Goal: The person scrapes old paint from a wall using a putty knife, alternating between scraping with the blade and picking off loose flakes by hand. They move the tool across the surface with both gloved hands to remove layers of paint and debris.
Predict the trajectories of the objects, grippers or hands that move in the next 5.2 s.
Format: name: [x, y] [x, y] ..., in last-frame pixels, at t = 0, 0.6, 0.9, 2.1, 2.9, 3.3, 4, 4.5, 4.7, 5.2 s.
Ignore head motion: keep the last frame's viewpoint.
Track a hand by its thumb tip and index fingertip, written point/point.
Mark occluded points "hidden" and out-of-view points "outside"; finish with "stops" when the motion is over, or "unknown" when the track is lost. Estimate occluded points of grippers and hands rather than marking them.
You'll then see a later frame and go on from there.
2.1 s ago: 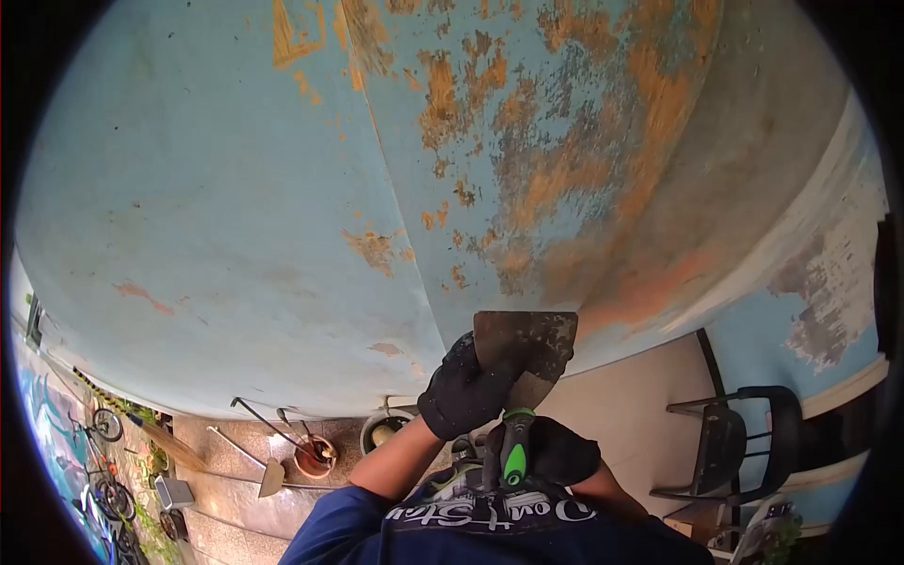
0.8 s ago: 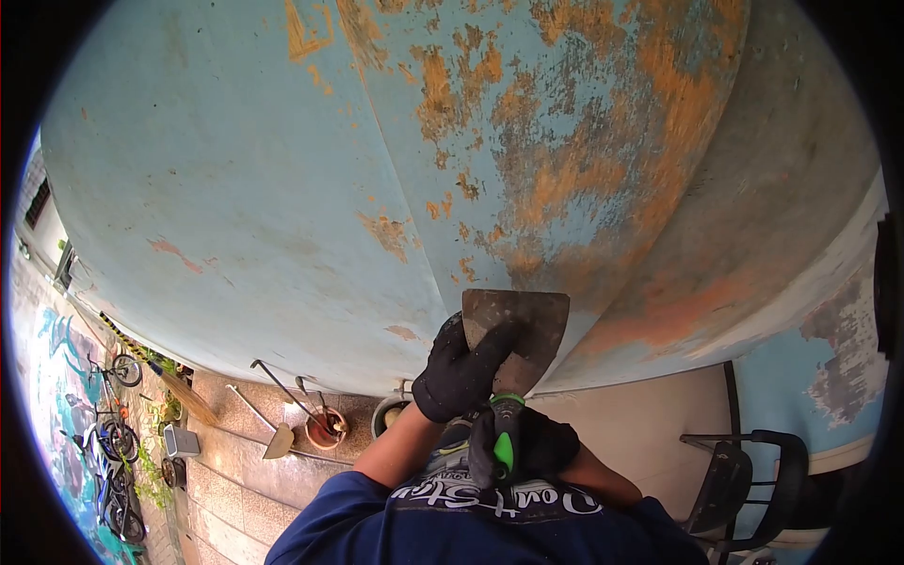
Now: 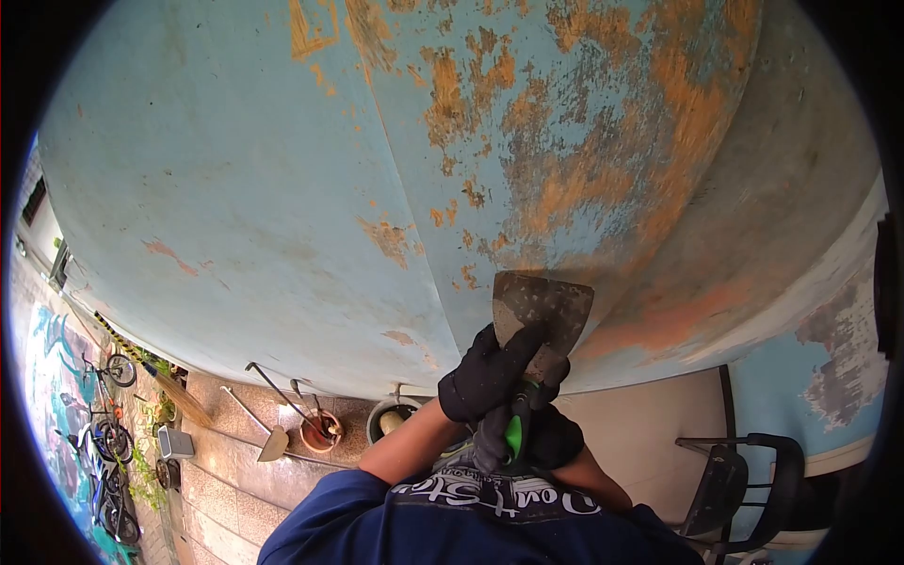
putty knife with green and black handle: [535, 347] [541, 343] [536, 344] [537, 340] [586, 364] [587, 369] [579, 377] [566, 358] [569, 353] [531, 338]
left hand: [535, 342]/[550, 329] [550, 318]/[557, 317] [542, 325]/[549, 317] [539, 317]/[548, 320] [553, 426]/[547, 424] [569, 494]/[569, 481] [404, 547]/[442, 539] [453, 516]/[485, 504] [503, 431]/[518, 427] [515, 425]/[505, 376]
right hand: [534, 390]/[499, 445] [539, 374]/[506, 433] [522, 384]/[492, 426] [544, 382]/[498, 419] [567, 425]/[552, 424] [553, 437]/[548, 425] [575, 432]/[547, 419] [550, 402]/[528, 385] [549, 399]/[538, 379] [513, 389]/[506, 378]

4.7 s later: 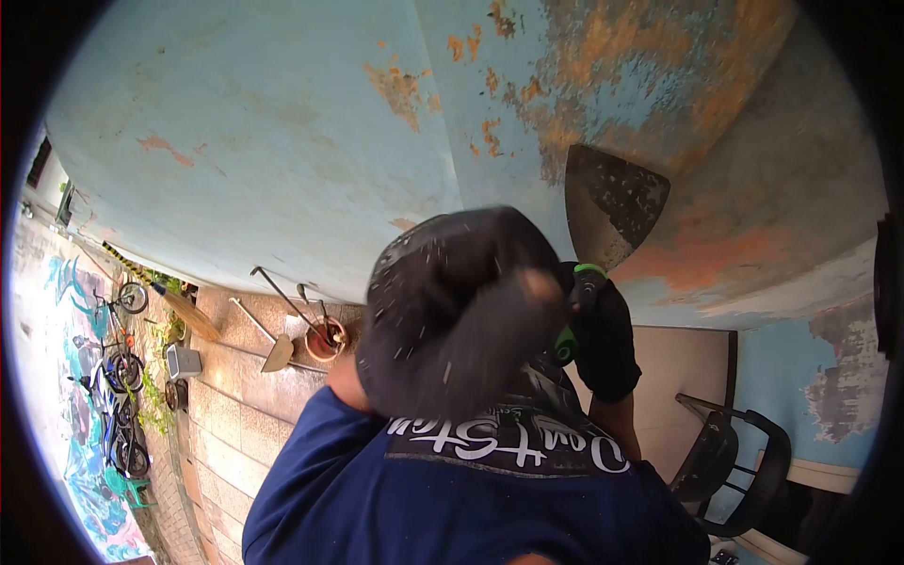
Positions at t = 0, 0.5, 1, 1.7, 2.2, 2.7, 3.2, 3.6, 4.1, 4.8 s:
putty knife with green and black handle: [599, 247] [556, 223] [547, 236] [537, 215] [533, 212] [529, 218] [519, 216] [516, 211] [529, 215] [525, 233]
left hand: [517, 301]/[540, 301] [527, 327]/[520, 267] [497, 333]/[517, 293] [511, 312]/[515, 272] [508, 303]/[503, 273] [505, 315]/[502, 271] [488, 302]/[496, 262] [488, 309]/[490, 261] [487, 289]/[507, 260] [505, 319]/[508, 282]
right hand: [571, 300]/[559, 276] [529, 280]/[522, 266] [601, 175]/[596, 139] [729, 176]/[638, 186] [738, 174]/[631, 182] [734, 184]/[628, 186] [716, 181]/[618, 193] [726, 172]/[626, 189] [711, 151]/[636, 179] [647, 270]/[688, 206]

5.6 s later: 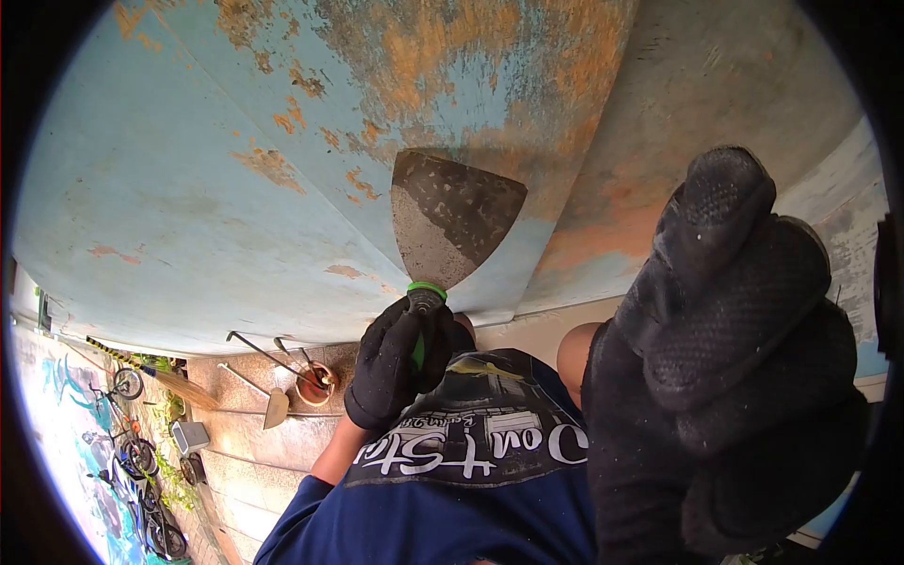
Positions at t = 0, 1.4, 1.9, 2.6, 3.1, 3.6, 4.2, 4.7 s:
putty knife with green and black handle: [438, 261] [427, 250] [433, 259] [433, 260] [436, 254] [434, 247] [428, 239] [425, 242]
left hand: [443, 340]/[429, 307] [426, 330]/[419, 294] [432, 342]/[418, 301] [432, 342]/[413, 299] [428, 351]/[414, 307] [447, 339]/[430, 302] [440, 327]/[429, 294] [434, 330]/[422, 296]
right hand: [652, 341]/[629, 225] [613, 179]/[519, 208] [507, 281]/[540, 235] [654, 424]/[626, 248] [644, 183]/[528, 207] [620, 152]/[516, 198] [603, 137]/[512, 183] [598, 136]/[513, 191]

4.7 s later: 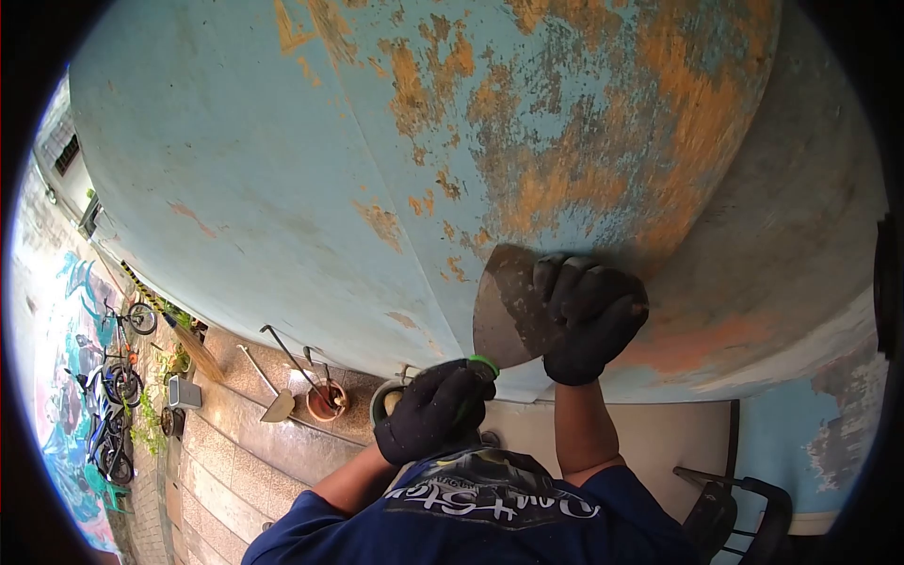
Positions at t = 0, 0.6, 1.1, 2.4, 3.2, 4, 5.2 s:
putty knife with green and black handle: [501, 338] [502, 350] [487, 372] [529, 392] [512, 348] [504, 348] [503, 342]
left hand: [479, 403]/[479, 373] [471, 385]/[494, 393] [461, 433]/[475, 402] [484, 384]/[500, 352] [504, 320]/[518, 302] [499, 321]/[511, 305] [500, 305]/[517, 292]
right hand: [655, 309]/[582, 323] [634, 298]/[570, 317] [619, 310]/[572, 341] [534, 390]/[571, 316] [523, 415]/[543, 373] [511, 472]/[527, 437] [546, 421]/[535, 411]

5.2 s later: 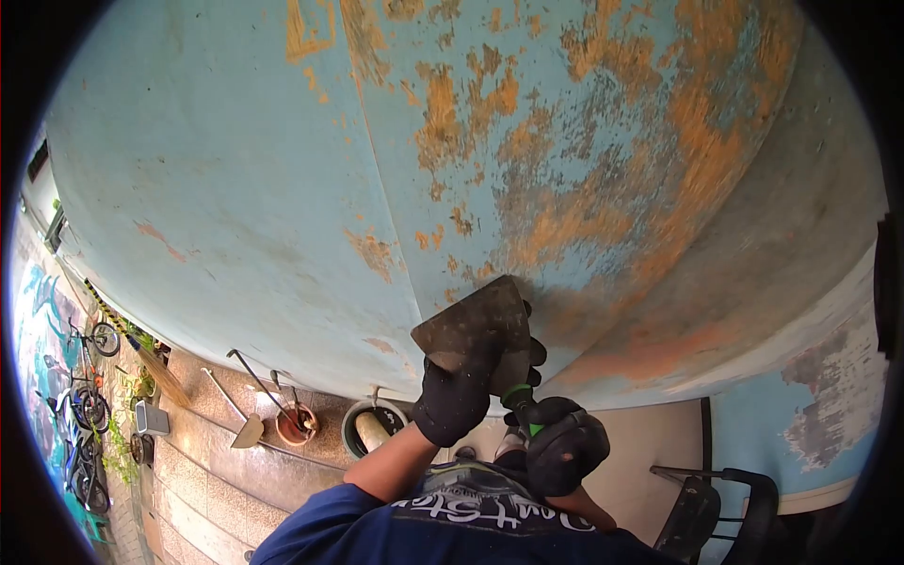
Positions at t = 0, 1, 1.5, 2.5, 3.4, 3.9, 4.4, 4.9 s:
right hand: [549, 440]/[535, 431] [551, 446]/[538, 432] [566, 436]/[544, 420] [562, 419]/[545, 421] [572, 415]/[547, 418] [564, 425]/[541, 429] [581, 431]/[549, 438] [575, 416]/[558, 418]

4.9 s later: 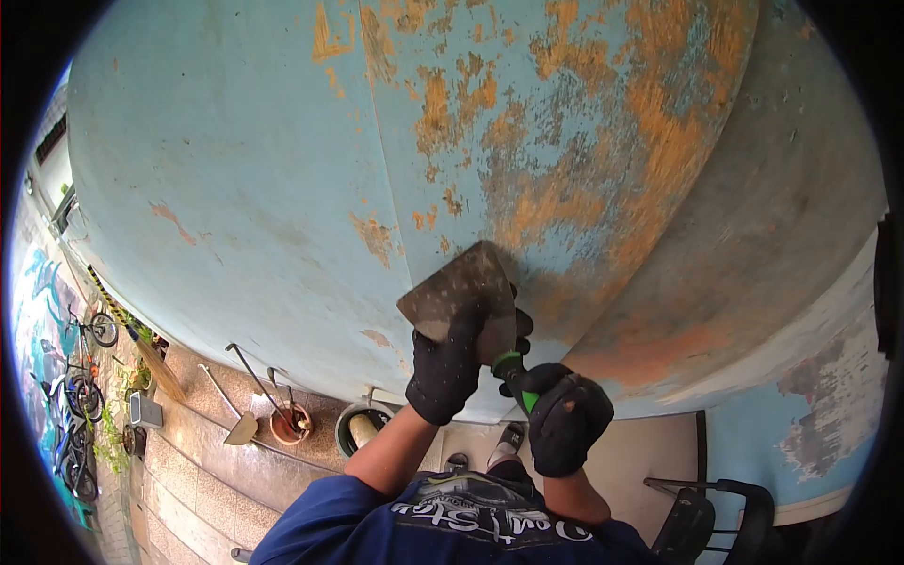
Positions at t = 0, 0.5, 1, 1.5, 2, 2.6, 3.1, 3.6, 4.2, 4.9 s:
putty knife with green and black handle: [490, 338] [487, 350] [487, 347] [485, 345] [476, 325] [487, 315] [485, 334] [478, 313] [472, 309] [467, 292]
left hand: [478, 305]/[494, 296] [471, 317]/[488, 302] [480, 313]/[492, 296] [478, 318]/[488, 302] [464, 290]/[475, 280] [476, 285]/[490, 274] [473, 291]/[489, 285] [467, 267]/[498, 264] [459, 268]/[479, 261] [463, 256]/[477, 234]
right hand: [558, 392]/[542, 397] [564, 408]/[536, 422] [560, 401]/[536, 425] [551, 406]/[532, 426] [549, 395]/[522, 424] [544, 386]/[531, 395] [546, 391]/[528, 415] [553, 392]/[525, 413] [540, 376]/[523, 398] [560, 369]/[529, 408]

